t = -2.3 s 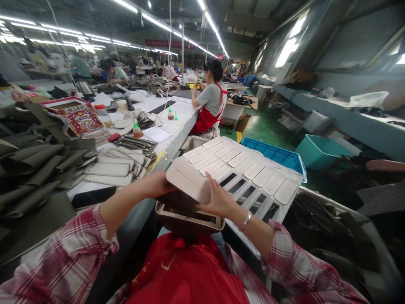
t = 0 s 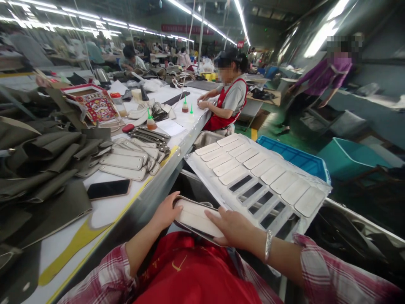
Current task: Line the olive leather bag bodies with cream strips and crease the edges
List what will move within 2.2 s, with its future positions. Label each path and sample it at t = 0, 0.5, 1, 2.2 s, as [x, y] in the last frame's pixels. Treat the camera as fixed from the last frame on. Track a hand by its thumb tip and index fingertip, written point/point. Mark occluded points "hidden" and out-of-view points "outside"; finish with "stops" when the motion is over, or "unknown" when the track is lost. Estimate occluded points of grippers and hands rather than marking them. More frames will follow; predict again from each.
cream lining strip: [199, 218] [197, 214] [208, 221] [210, 219]
olive leather bag body: [196, 231] [196, 229] [205, 235] [208, 233]
left hand: [179, 206]/[178, 192] [193, 233]/[192, 220] [195, 240]/[201, 222] [207, 234]/[223, 225]
right hand: [217, 241]/[205, 211] [214, 238]/[205, 209] [237, 213]/[232, 203] [247, 226]/[235, 214]

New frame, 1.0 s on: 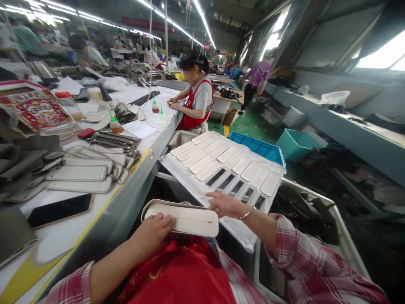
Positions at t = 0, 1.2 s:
left hand: [170, 241]/[175, 222] [182, 232]/[197, 219]
right hand: [208, 206]/[204, 197] [218, 216]/[208, 207]

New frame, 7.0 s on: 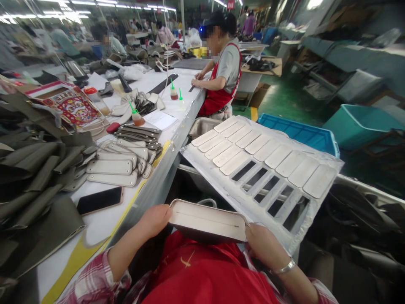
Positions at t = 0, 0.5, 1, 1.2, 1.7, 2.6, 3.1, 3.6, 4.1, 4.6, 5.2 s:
left hand: [172, 208]/[169, 217] [173, 211]/[170, 218] [170, 203]/[168, 218] [173, 210]/[167, 218] [172, 208]/[171, 216] [171, 211]/[171, 215] [171, 202]/[170, 216] [175, 207]/[172, 214] [171, 199]/[171, 212] [171, 208]/[167, 214] [178, 209]/[170, 208]
right hand: [251, 237]/[248, 239] [247, 230]/[246, 243] [247, 231]/[247, 238] [250, 234]/[247, 237] stops

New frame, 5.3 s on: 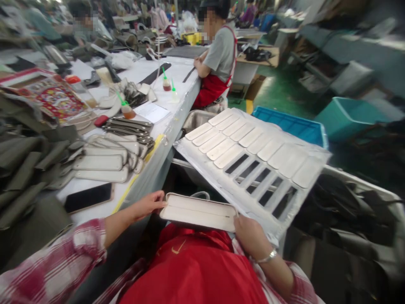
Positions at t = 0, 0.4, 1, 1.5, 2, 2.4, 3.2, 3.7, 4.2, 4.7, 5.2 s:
cream lining strip: [199, 212] [197, 214] [193, 213] [192, 213] [192, 210] [198, 213] [186, 212] [194, 213] [196, 215] [193, 214] [189, 213]
olive leather bag body: [197, 226] [198, 230] [193, 226] [192, 225] [191, 222] [196, 228] [187, 229] [196, 217] [198, 218] [193, 216] [190, 213]
left hand: [168, 204]/[160, 203] [185, 215]/[183, 215] [220, 239]/[227, 223] [220, 240]/[226, 223] [223, 241]/[228, 221] [161, 199]/[161, 195] [160, 209]/[162, 199] [205, 201]/[210, 196] [208, 205]/[214, 204] [205, 206]/[213, 200] [194, 200]/[200, 204]
right hand: [237, 222]/[235, 225] [236, 221]/[235, 229] [236, 214]/[235, 228] [234, 215]/[235, 226] [228, 214]/[235, 223] [232, 215]/[231, 217] [221, 212]/[218, 210] [221, 201]/[218, 197] [221, 203]/[221, 206] [217, 200]/[219, 205] [212, 200]/[205, 199]

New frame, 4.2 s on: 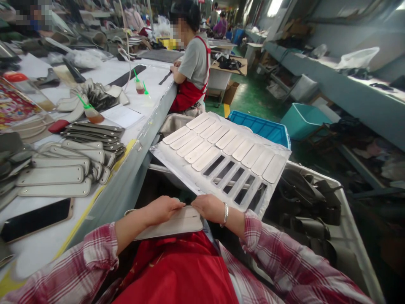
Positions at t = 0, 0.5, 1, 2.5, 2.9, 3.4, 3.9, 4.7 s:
cream lining strip: [168, 223] [165, 222] [160, 222] [154, 221] [161, 221] stops
olive leather bag body: [170, 226] [165, 225] [162, 222] [154, 224] [161, 222] [159, 226] stops
left hand: [180, 211]/[187, 209] [178, 212]/[187, 205] [165, 208]/[172, 211] [122, 217]/[136, 213] [126, 219]/[140, 212] [175, 237]/[178, 228] [178, 234]/[181, 232] [179, 224]/[178, 225]
right hand: [193, 207]/[194, 211] [189, 205]/[193, 210] [185, 206]/[179, 205] [134, 211]/[136, 215] [159, 206]/[157, 210] [197, 234]/[194, 222] [197, 231]/[193, 232] [193, 225]/[200, 237]

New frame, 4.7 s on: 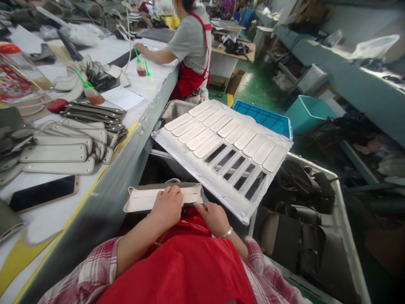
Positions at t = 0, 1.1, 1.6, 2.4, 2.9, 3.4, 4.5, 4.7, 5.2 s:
cream lining strip: [164, 198] [163, 194] [160, 193] [161, 191] [159, 189] [156, 186] [164, 191] [162, 192] [165, 190]
olive leather bag body: [164, 203] [164, 195] [161, 195] [161, 193] [159, 194] [156, 193] [164, 201] stops
yellow plastic scraper: [19, 257] [19, 257] [19, 257] [19, 257] [19, 257] [19, 257] [19, 257] [39, 248] [30, 245]
left hand: [182, 201]/[181, 202] [178, 200]/[179, 198] [166, 198]/[164, 199] [157, 199]/[157, 194] [147, 196]/[147, 199] [127, 198]/[128, 199] [53, 232]/[44, 220] [37, 246]/[22, 235] [30, 247]/[7, 246]

